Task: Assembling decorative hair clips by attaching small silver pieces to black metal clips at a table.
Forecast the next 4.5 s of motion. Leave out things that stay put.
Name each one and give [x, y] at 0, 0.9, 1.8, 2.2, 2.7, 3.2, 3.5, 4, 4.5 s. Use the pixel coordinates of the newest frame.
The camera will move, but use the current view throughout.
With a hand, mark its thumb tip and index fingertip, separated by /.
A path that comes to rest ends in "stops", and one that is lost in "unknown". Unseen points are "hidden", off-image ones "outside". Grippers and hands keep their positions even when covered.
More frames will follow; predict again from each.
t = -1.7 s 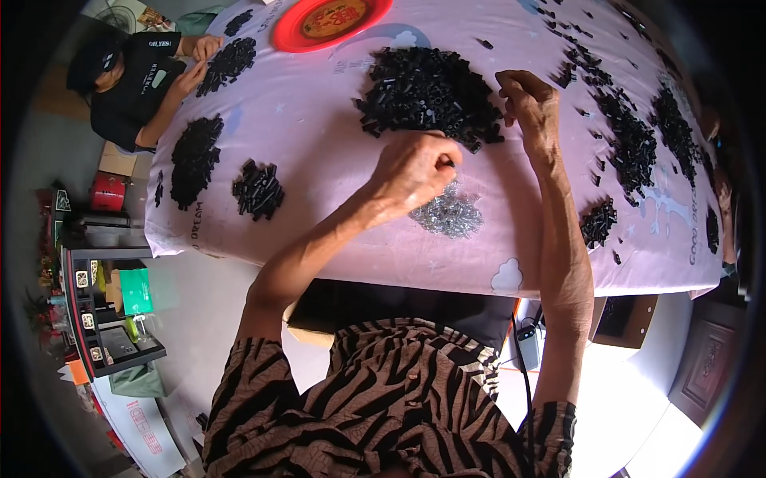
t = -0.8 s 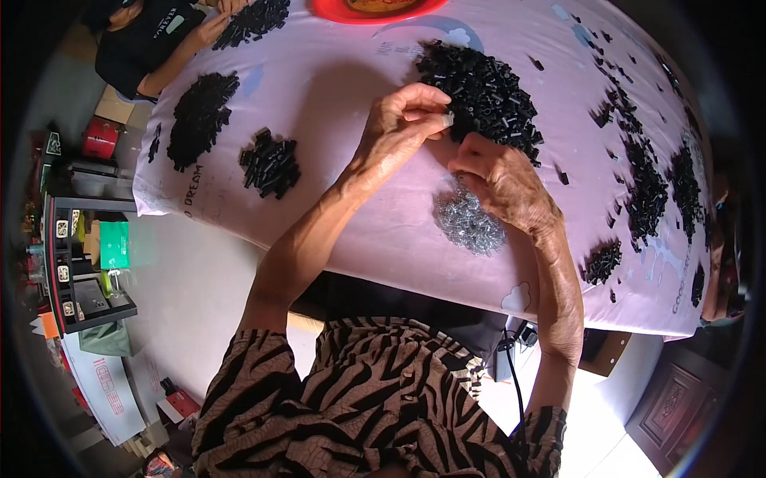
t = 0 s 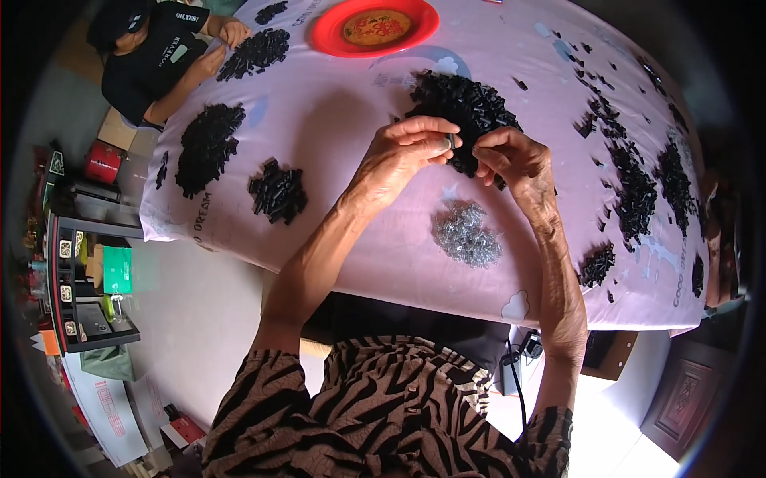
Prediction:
black hair clip piece: [451, 140] [469, 152] [469, 152] [464, 147] [468, 149] stops
black hair clip piece: [556, 191] [556, 191] [556, 191] [556, 191] [555, 190] [534, 175] [521, 154] hidden hidden
left hand: [443, 143]/[453, 130] [460, 156]/[463, 146] [458, 157]/[466, 145] [451, 149]/[458, 143] [454, 151]/[463, 144] stops
right hand: [483, 152]/[479, 151] [491, 154]/[485, 150] [533, 127]/[527, 135] [562, 135]/[560, 133] [562, 188]/[568, 183] [538, 171]/[544, 175] [531, 163]/[526, 155] [596, 163]/[598, 161] [581, 164]/[584, 154]

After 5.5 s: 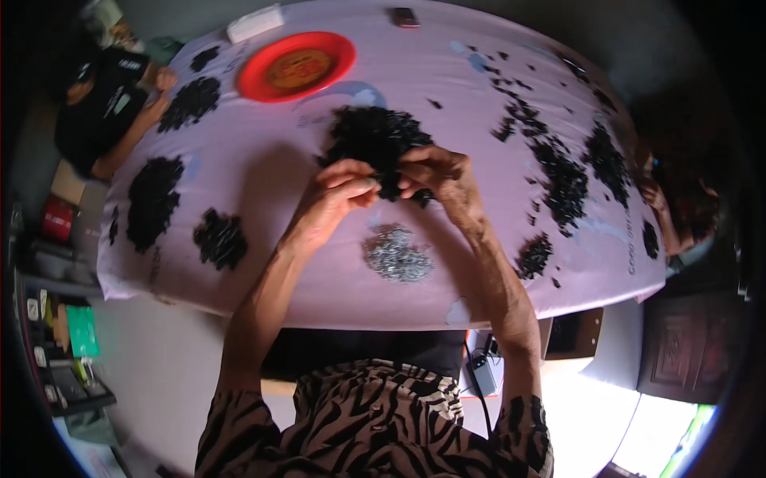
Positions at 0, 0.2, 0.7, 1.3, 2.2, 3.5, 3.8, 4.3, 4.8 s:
black hair clip piece: [399, 167] [407, 164] [397, 171] [396, 176] [393, 176] [386, 186] [384, 179] [377, 189] [378, 192]
right hand: [409, 166]/[404, 162] [416, 158]/[414, 156] [406, 172]/[400, 162] [403, 172]/[401, 164] [404, 172]/[403, 173] [392, 182]/[392, 184] [394, 179]/[391, 179] [383, 199]/[389, 194] [371, 214]/[388, 197]

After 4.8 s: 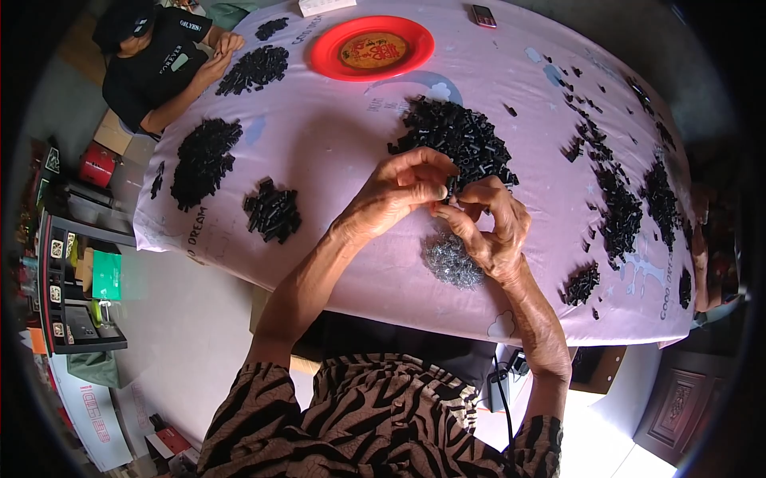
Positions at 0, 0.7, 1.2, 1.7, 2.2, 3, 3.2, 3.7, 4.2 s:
black hair clip piece: [451, 188] [455, 207] [455, 212] [459, 211] [455, 211] [458, 206] [448, 183] [329, 164] [272, 186]
black hair clip piece: [451, 192] [456, 211] [457, 216] [461, 214] [458, 214] [461, 208] [449, 185] [330, 165] [274, 187]
left hand: [441, 189]/[451, 170] [448, 211]/[462, 172] [451, 207]/[468, 173] [449, 202]/[467, 177] [450, 195]/[467, 178] [452, 191]/[470, 177] [452, 200]/[460, 167] [324, 181]/[326, 165] [260, 186]/[266, 178]
right hand: [441, 214]/[462, 199] [430, 226]/[447, 186] [433, 226]/[447, 191] [436, 224]/[451, 192] [440, 222]/[451, 194] [443, 213]/[454, 190] [442, 208]/[450, 182] [457, 187]/[467, 160] [466, 172]/[469, 152]

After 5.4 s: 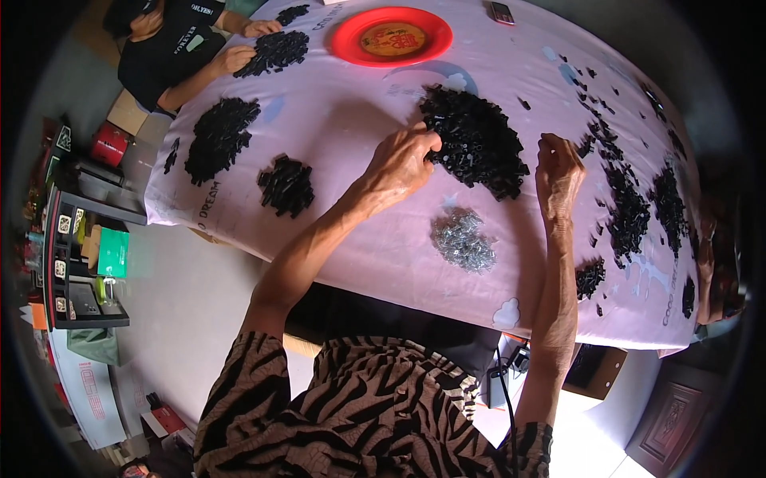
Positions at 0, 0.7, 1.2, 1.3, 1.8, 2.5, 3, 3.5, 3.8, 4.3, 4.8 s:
black hair clip piece: [432, 151] [443, 153] [450, 159] [454, 164] [454, 169] [454, 167] [459, 173] [460, 174] [465, 172] [460, 171] [458, 174]
small silver spring: hidden hidden hidden hidden hidden [493, 242] [473, 186] [467, 174] [471, 171] [463, 169] [466, 175]
left hand: [427, 163]/[432, 150] [435, 154]/[447, 138] [442, 163]/[451, 155] [448, 168]/[455, 160] [450, 172]/[455, 167] [450, 172]/[459, 167] [454, 180]/[463, 170] [453, 174]/[462, 167] [456, 171]/[463, 164] [453, 170]/[456, 163] [458, 185]/[469, 167]
right hand: [545, 144]/[545, 136] [532, 147]/[524, 141] [508, 171]/[503, 171] [502, 199]/[499, 197] [499, 231]/[495, 224] [507, 243]/[497, 237] [483, 191]/[477, 190] [478, 170]/[471, 176] [478, 162]/[473, 173] [471, 167]/[467, 176] [469, 175]/[467, 182]

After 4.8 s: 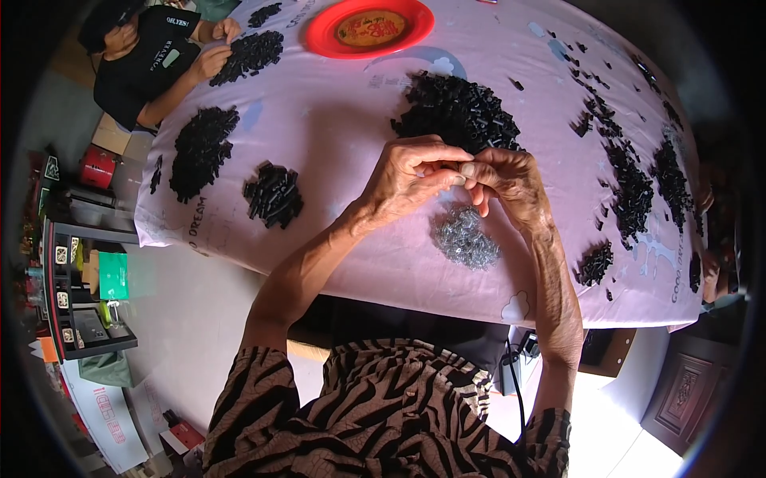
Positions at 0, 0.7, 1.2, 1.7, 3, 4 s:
black hair clip piece: [455, 166] [443, 165] [434, 164] [451, 161] stops
left hand: [456, 178]/[466, 158] [432, 210]/[443, 200] [448, 182]/[434, 157] [448, 175]/[453, 158] [448, 165]/[453, 153] [447, 168]/[452, 155]
right hand: [467, 166]/[465, 174] [481, 169]/[473, 165] [483, 170]/[471, 162] [486, 166]/[481, 158] [473, 168]/[472, 161] [472, 169]/[470, 164]

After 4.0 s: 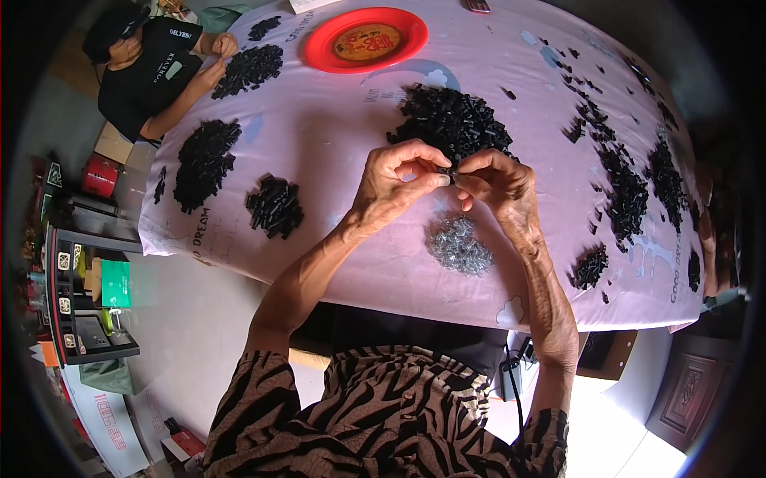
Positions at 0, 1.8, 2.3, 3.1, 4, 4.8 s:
black hair clip piece: [448, 172] [447, 172] [443, 164] [426, 141] [430, 148] [431, 149]
left hand: [440, 179]/[444, 166] [443, 181]/[445, 166] [444, 173]/[442, 158] [428, 148]/[434, 133] [432, 154]/[435, 139] [436, 159]/[438, 142]
right hand: [463, 179]/[462, 173] [465, 174]/[458, 173] [486, 150]/[483, 160] [539, 144]/[535, 138] [485, 186]/[477, 179] [487, 193]/[476, 181]

